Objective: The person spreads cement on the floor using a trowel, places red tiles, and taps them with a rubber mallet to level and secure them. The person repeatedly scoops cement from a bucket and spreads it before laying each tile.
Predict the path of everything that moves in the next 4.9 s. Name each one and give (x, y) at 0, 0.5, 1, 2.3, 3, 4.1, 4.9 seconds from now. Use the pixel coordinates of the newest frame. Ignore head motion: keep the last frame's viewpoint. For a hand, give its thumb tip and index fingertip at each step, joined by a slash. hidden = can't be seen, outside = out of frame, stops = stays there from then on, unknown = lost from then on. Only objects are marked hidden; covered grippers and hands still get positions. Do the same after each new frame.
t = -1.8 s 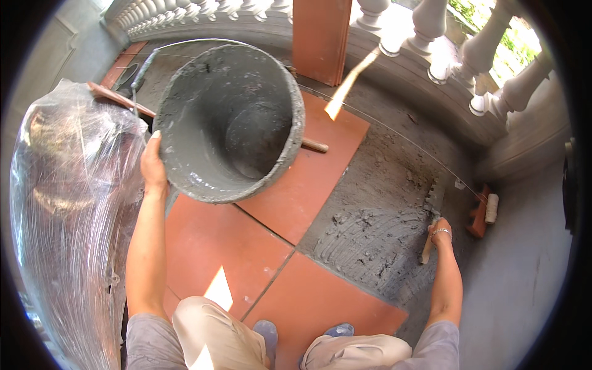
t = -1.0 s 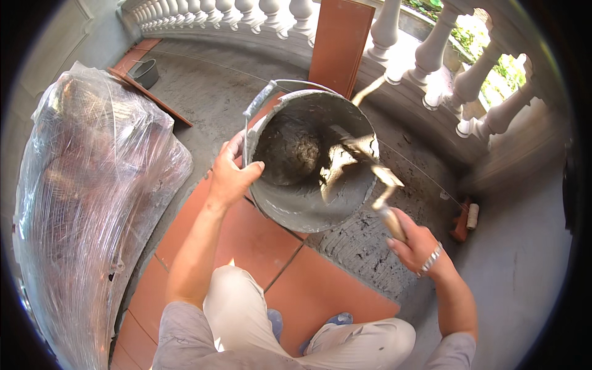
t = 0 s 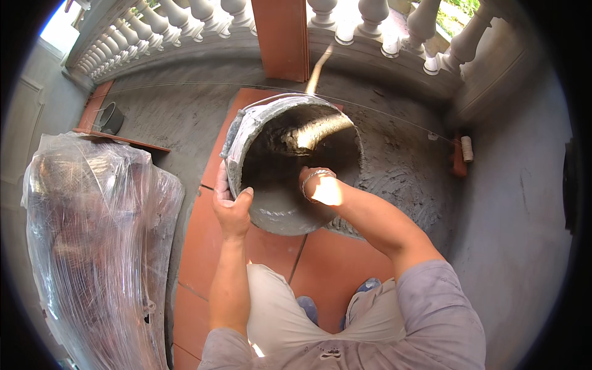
notched trowel with wooden handle: (302, 159) (271, 145) (274, 167) (303, 166) (318, 156) (298, 175) (278, 184)
left hand: (247, 191)/(230, 158) (241, 192)/(227, 158) (244, 192)/(230, 156) (259, 189)/(239, 156) (274, 192)/(250, 160) (263, 199)/(239, 162) (254, 197)/(232, 163)
right hand: (313, 193)/(312, 180) (260, 180)/(267, 150) (282, 209)/(276, 183) (314, 201)/(310, 181) (320, 163)/(320, 161) (307, 182)/(300, 177) (285, 195)/(287, 190)

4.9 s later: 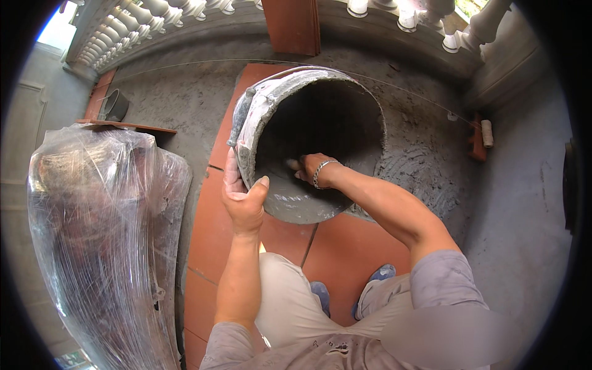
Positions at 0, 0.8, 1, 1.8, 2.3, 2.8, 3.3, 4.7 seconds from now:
large mortar bucket with wire handle: (310, 144) (312, 138) (314, 133) (281, 118) (280, 120) (279, 118) (283, 117) (286, 120)
notched trowel with wooden handle: (290, 164) (294, 165) (306, 155) (431, 154) (416, 153) (394, 176) (377, 197) (403, 148)
left hand: (264, 179)/(238, 142) (263, 164)/(240, 131) (262, 154)/(239, 125) (218, 149)/(207, 128) (215, 152)/(208, 132) (213, 149)/(209, 133) (216, 148)/(210, 130) (222, 145)/(214, 124)
right hand: (298, 175)/(300, 169) (309, 179)/(318, 180) (324, 174)/(333, 177) (441, 175)/(439, 178) (425, 178)/(428, 176) (410, 200)/(412, 198) (397, 215)/(399, 214) (411, 175)/(416, 171)

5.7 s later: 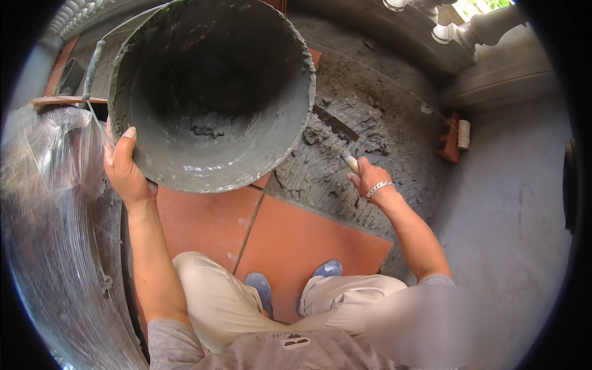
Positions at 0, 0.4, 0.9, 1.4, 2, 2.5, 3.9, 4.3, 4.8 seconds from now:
notched trowel with wooden handle: (344, 141) (343, 125) (342, 131) (330, 160) (343, 208) (400, 169) (350, 191) (337, 159) (342, 122)
left hand: (130, 132)/(128, 107) (131, 133)/(128, 105) (132, 131)/(127, 104) (132, 132)/(129, 106) (125, 131)/(135, 117) (124, 132)/(134, 117) (130, 136)/(128, 111) (134, 132)/(129, 104) (133, 131)/(131, 104)
right hand: (354, 174)/(362, 170) (356, 149)/(368, 149) (355, 143)/(365, 148) (337, 170)/(349, 186) (357, 220)/(367, 217) (399, 200)/(407, 199) (344, 216)/(354, 216) (337, 193)/(347, 187) (352, 149)/(357, 146)

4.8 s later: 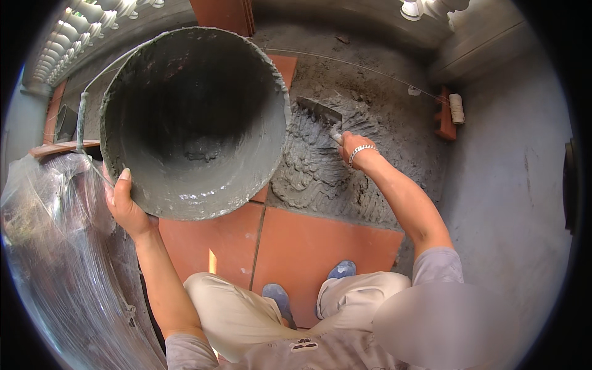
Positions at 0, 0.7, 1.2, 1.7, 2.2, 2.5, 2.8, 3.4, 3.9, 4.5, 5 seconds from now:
large mortar bucket with wire handle: (196, 122) (195, 122) (193, 129) (209, 149) (214, 151) (211, 155) (211, 156) (212, 160) (215, 161) (221, 162) (224, 155)
notched trowel with wooden handle: (329, 123) (348, 116) (299, 113) (219, 140) (207, 124) (227, 160) (248, 146) (304, 115) (296, 138) (233, 163) (221, 168)
left hand: (126, 172)/(121, 148) (131, 173)/(119, 147) (147, 175)/(129, 141) (162, 194)/(137, 147) (157, 198)/(138, 147) (161, 197)/(138, 147) (171, 198)/(147, 149) (185, 200)/(157, 151) (185, 205)/(156, 153) (182, 206)/(152, 156) (179, 196)/(150, 149)
right hand: (344, 148)/(349, 144) (352, 141)/(359, 137) (333, 175)/(323, 135) (232, 174)/(226, 143) (219, 162)/(219, 155) (240, 189)/(235, 177) (256, 166)/(255, 161) (264, 127)/(268, 121) (256, 147)/(265, 142) (232, 166)/(236, 164) (222, 171)/(234, 168)

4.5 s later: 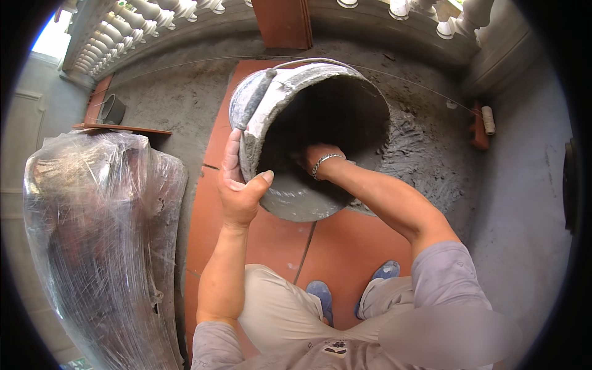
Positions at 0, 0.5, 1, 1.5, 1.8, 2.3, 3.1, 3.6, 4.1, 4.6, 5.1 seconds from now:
large mortar bucket with wire handle: (310, 139) (312, 134) (308, 119) (293, 108) (276, 110) (288, 113) (284, 111) (283, 111) (280, 114) (284, 112) (286, 112)
notched trowel with wooden handle: (298, 156) (289, 159) (297, 152) (397, 116) (437, 125) (415, 110) (383, 107) (383, 110) (428, 129) (437, 132) (382, 105)
left hand: (267, 174)/(240, 127) (266, 165)/(240, 121) (255, 144)/(232, 108) (228, 134)/(212, 107) (209, 140)/(200, 114) (218, 140)/(208, 112) (215, 138)/(208, 112) (214, 140)/(206, 114) (209, 141)/(204, 116) (213, 139)/(207, 113) (215, 140)/(208, 113)
right hand: (299, 159)/(300, 159) (290, 160)/(299, 161) (310, 157)/(320, 164) (431, 141)/(425, 150) (455, 146)/(452, 153) (427, 125)/(427, 124) (384, 132)/(388, 127) (384, 136)/(388, 132) (418, 143)/(424, 146) (429, 149)/(435, 150) (384, 127)/(387, 123)

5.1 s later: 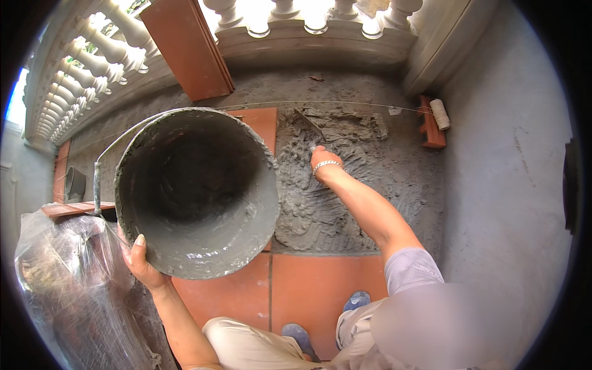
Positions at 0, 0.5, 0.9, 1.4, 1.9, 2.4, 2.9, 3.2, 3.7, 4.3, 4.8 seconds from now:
large mortar bucket with wire handle: (198, 191) (196, 192) (195, 192) (199, 193) (196, 193) (195, 195) (197, 194) (204, 194) (207, 212) (213, 222) (217, 225)
notched trowel with wooden handle: (314, 135) (313, 141) (323, 173) (320, 153) (392, 174) (401, 183) (412, 208) (408, 178) (243, 167) (240, 206) (257, 232)
left hand: (140, 240)/(131, 211) (138, 240)/(130, 212) (137, 240)/(131, 213) (139, 241)/(132, 213) (133, 240)/(138, 221) (133, 241)/(139, 224) (135, 239)/(133, 217) (150, 239)/(134, 208) (186, 249)/(152, 214) (193, 260)/(161, 226) (192, 265)/(159, 232)
right hand: (321, 159)/(325, 152) (328, 165)/(330, 158) (344, 198)/(344, 192) (327, 178)/(335, 176) (383, 196)/(390, 196) (396, 206)/(404, 205) (407, 231)/(414, 226) (402, 216)/(408, 209) (251, 189)/(251, 179) (256, 216)/(248, 206) (229, 217)/(240, 229)

